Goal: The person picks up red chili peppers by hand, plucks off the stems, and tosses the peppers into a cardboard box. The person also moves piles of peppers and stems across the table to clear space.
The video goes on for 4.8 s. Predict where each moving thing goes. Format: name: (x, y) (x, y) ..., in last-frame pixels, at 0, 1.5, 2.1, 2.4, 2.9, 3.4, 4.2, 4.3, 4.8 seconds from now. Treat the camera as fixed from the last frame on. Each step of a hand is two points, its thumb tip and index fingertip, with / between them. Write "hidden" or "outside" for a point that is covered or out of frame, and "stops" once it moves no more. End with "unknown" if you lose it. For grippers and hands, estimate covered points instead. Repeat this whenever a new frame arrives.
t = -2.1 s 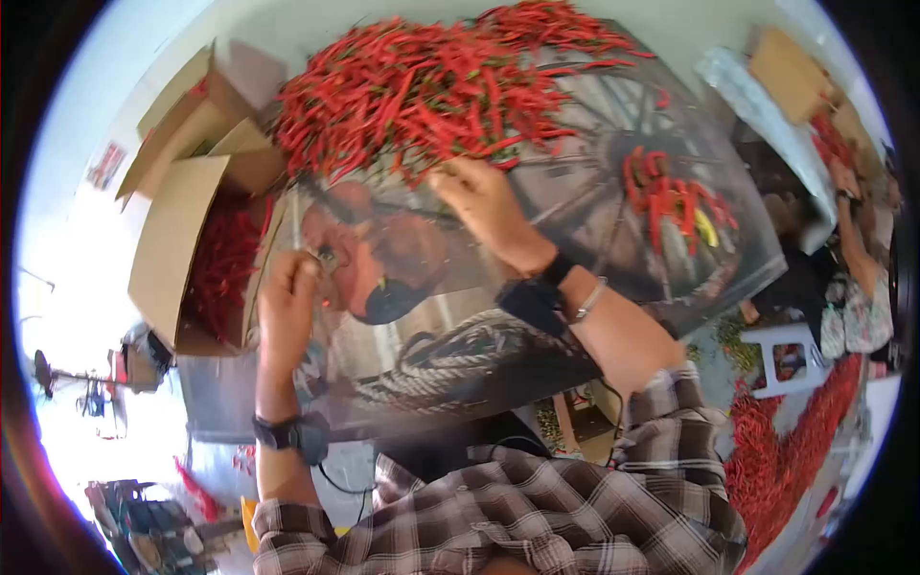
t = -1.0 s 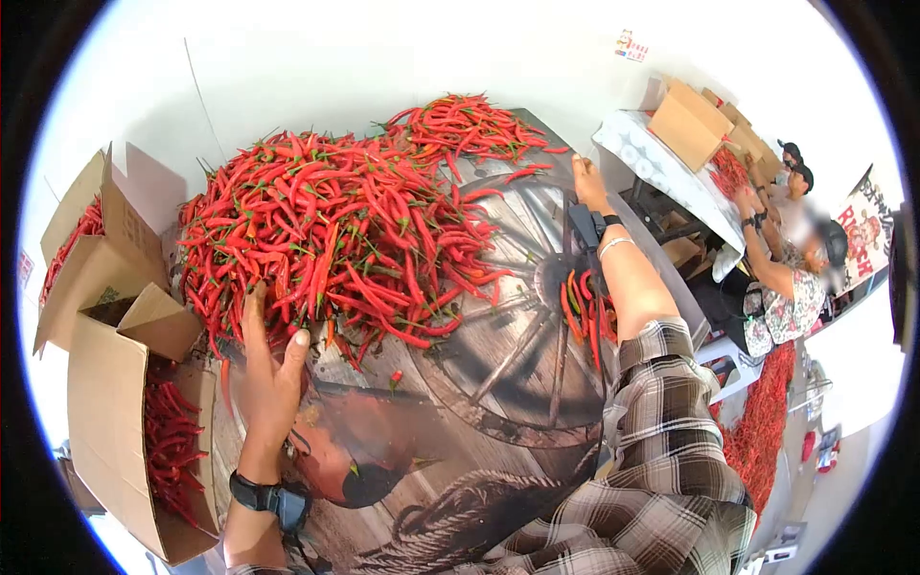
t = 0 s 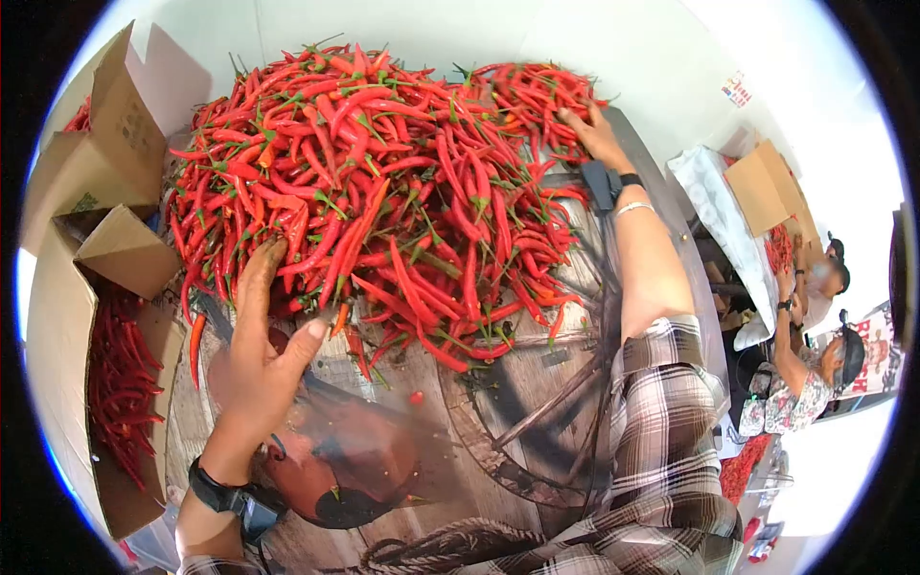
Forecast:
large pile of red chili peppers: (367, 194) (355, 223) (365, 324) (358, 372) (332, 227) (360, 223) stops
small pile of red chili peppers: (535, 101) (528, 118) (528, 111) stops
left hand: (323, 327)/(276, 246) (316, 329)/(278, 255) (278, 413)/(246, 351) (350, 510)/(278, 444) (424, 442)/(415, 378) (350, 498)/(336, 459) (335, 448)/(323, 425) (345, 407)/(322, 392) (344, 426)/(326, 410)
right hand: (562, 109)/(579, 102) (473, 268)/(508, 204) (502, 384)/(547, 299) (553, 450)/(590, 362) (495, 442)/(507, 387) (540, 450)/(536, 446) (542, 387)/(523, 421) (508, 389)/(501, 422) (465, 446)/(456, 433)

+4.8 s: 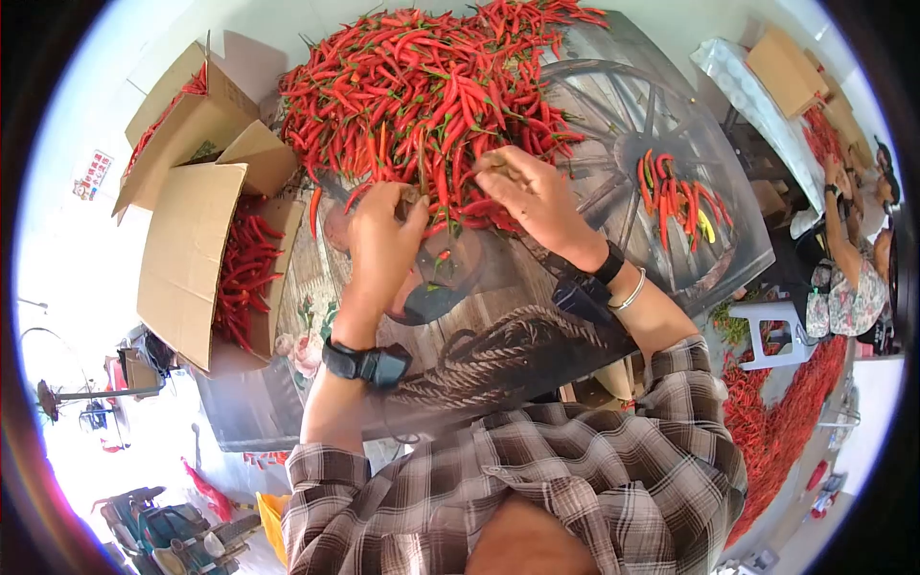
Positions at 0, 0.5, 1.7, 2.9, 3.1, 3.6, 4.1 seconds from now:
bunch of red chili peppers: hidden hidden hidden (420, 229) (423, 232) (470, 221) (465, 230)
left hand: (422, 203)/(411, 195) (494, 275)/(491, 264) (461, 269)/(455, 266) (399, 240)/(390, 231) (411, 249)/(401, 235) (447, 254)/(441, 236) (436, 258)/(440, 259)
right hand: (490, 172)/(490, 180) (632, 300)/(626, 289) (566, 327)/(557, 326) (460, 222)/(458, 206) (455, 238)/(450, 212) (458, 235)/(460, 229) (456, 237)/(450, 235)

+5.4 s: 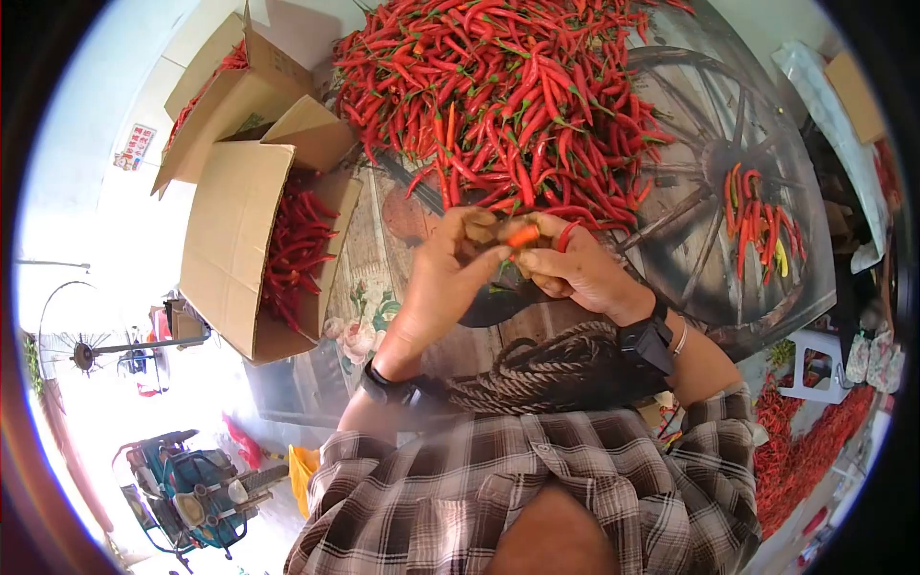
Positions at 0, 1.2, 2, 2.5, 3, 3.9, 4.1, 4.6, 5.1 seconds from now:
bunch of red chili peppers: (546, 234) (545, 226) (545, 239) (539, 277) (560, 251) (557, 246) (555, 244) (562, 253) (554, 247)
curved red chili pepper: (372, 190) (372, 190) (372, 190) (372, 190) (372, 190) (372, 190) (372, 190) (436, 255) (493, 242)
left hand: (497, 245)/(483, 221) (506, 264)/(512, 256) (485, 254)/(480, 271) (500, 261)/(505, 277) (443, 231)/(439, 208) (509, 289)/(506, 286) (507, 322)/(512, 315) (432, 223)/(421, 210) (461, 238)/(456, 230)
right hand: (526, 250)/(511, 245) (532, 245)/(517, 237) (527, 253)/(527, 250) (519, 277)/(513, 267) (549, 216)/(536, 228) (536, 232)/(529, 237) (545, 228)/(536, 244) (543, 233)/(529, 239) (531, 260)/(519, 248)

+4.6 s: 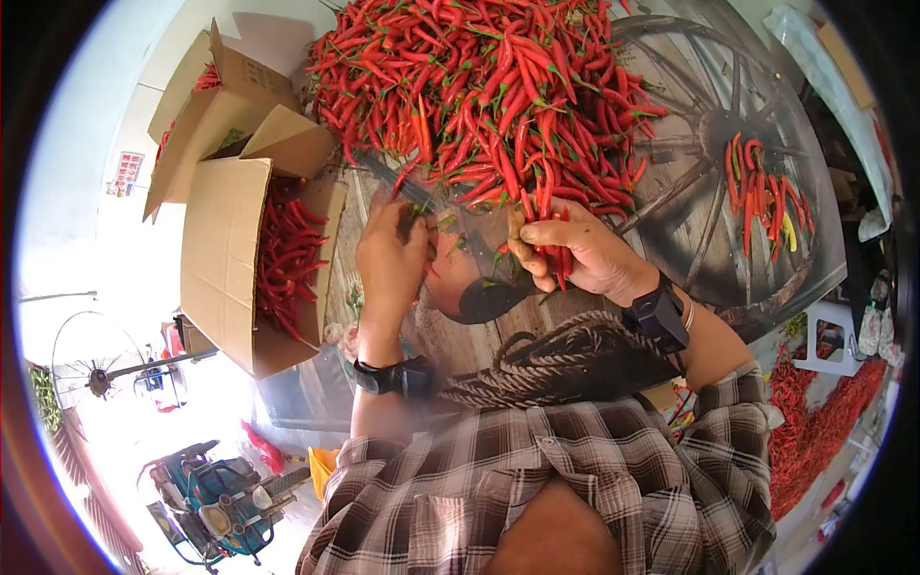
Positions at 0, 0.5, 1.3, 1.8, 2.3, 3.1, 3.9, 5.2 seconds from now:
bunch of red chili peppers: (552, 244) (543, 238) (533, 241) (540, 239) (543, 238) (535, 258) (548, 230) (554, 225)
curved red chili pepper: (428, 252) (480, 235) hidden hidden hidden hidden hidden hidden
orange chili pepper: (423, 125) (423, 125) (423, 125) (423, 125) (423, 125) (423, 125) (488, 200) (499, 221)
red chili pepper: hidden (404, 174) (404, 174) (381, 197) (515, 245) hidden hidden hidden
left hand: (418, 221)/(406, 209) (445, 237)/(440, 229) (399, 199)/(382, 185) (367, 236)/(355, 239) (497, 273)/(488, 257) (434, 211)/(436, 220) (481, 239)/(476, 214) (445, 231)/(462, 216)
right hand: (529, 225)/(516, 232) (519, 255)/(507, 242) (515, 269)/(516, 255) (512, 249)/(512, 252) (519, 245)/(519, 244) (508, 282)/(513, 279) (518, 236)/(512, 228) (527, 218)/(518, 208)

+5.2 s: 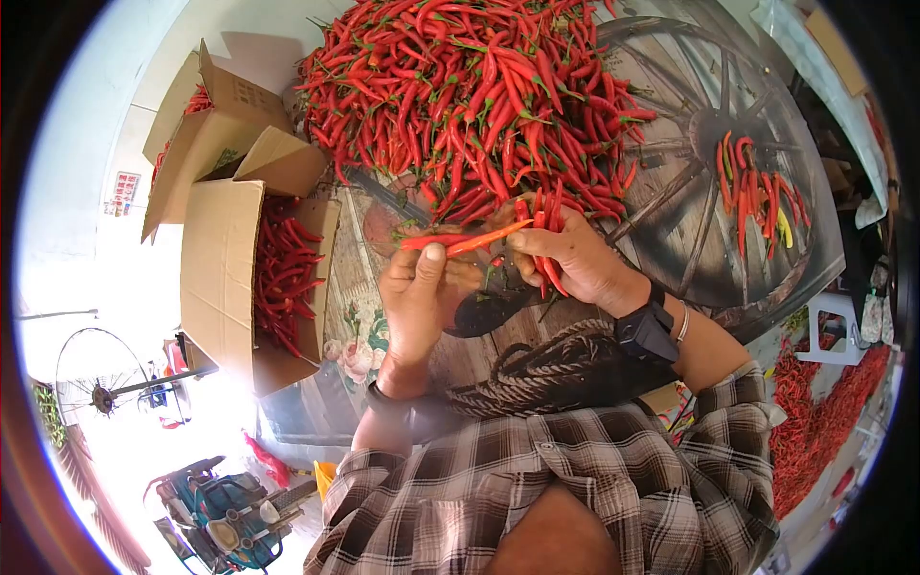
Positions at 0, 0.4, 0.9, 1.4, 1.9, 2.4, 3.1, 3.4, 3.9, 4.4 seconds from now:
bunch of red chili peppers: (543, 237) (539, 240) (540, 239) (542, 238) (544, 237) (536, 243) (534, 249) (522, 271) (496, 276) (487, 335)
orange chili pepper: (486, 239) (495, 254) (481, 258) (482, 260) (488, 267) (483, 285) (481, 295) hidden hidden hidden
red chili pepper: (434, 241) (463, 248) (471, 247) (473, 244) (477, 244) (478, 271) (470, 269) (477, 290) hidden hidden
left hand: (436, 248)/(452, 232) (449, 255)/(444, 234) (442, 254)/(435, 242) (448, 268)/(457, 269) (383, 264)/(411, 289) (439, 275)/(452, 279) (412, 246)/(401, 238) (500, 302)/(489, 247) (468, 279)/(489, 256) (480, 339)/(505, 325)
right hand: (516, 232)/(507, 222) (510, 259)/(500, 239) (507, 248)/(499, 237) (514, 239)/(508, 232) (517, 239)/(510, 234) (510, 256)/(506, 247) (504, 262)/(507, 246) (494, 280)/(495, 268) (490, 252)/(469, 255) (466, 323)/(456, 301)

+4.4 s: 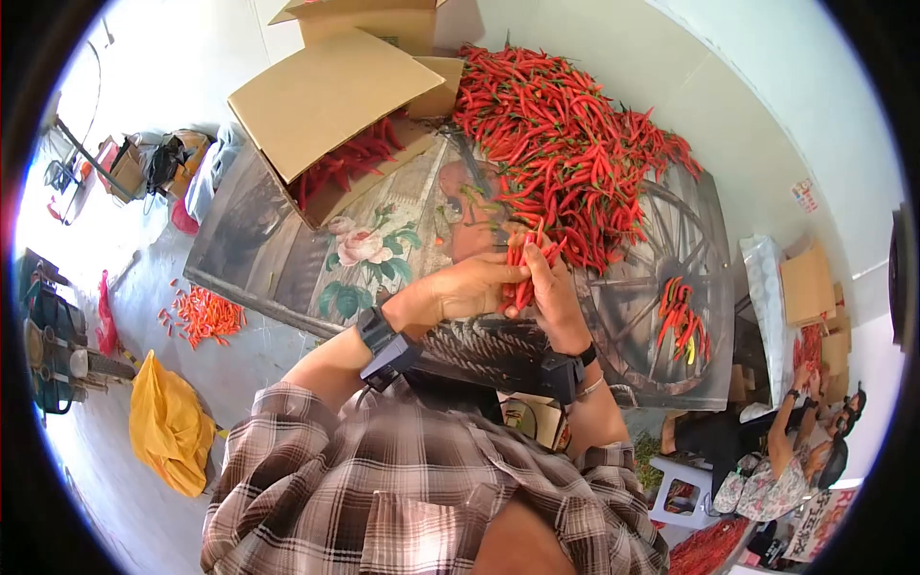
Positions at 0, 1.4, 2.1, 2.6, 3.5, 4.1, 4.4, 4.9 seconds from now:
loose green pepper stems: (474, 206) (474, 206) (486, 222) (483, 231) (393, 303) hidden hidden hidden
left hand: (524, 265)/(539, 269) (383, 178)/(393, 162) (493, 259)/(485, 194) (514, 293)/(514, 232) (412, 314)/(418, 296) (297, 344)/(298, 330) (357, 326)/(369, 311) (451, 205)/(462, 185)
right hand: (532, 245)/(513, 239) (608, 314)/(598, 306) (615, 321)/(605, 318) (609, 323)/(601, 319) (606, 326)/(599, 322) (551, 323)/(542, 321) (493, 282)/(489, 284) (503, 249)/(496, 270)

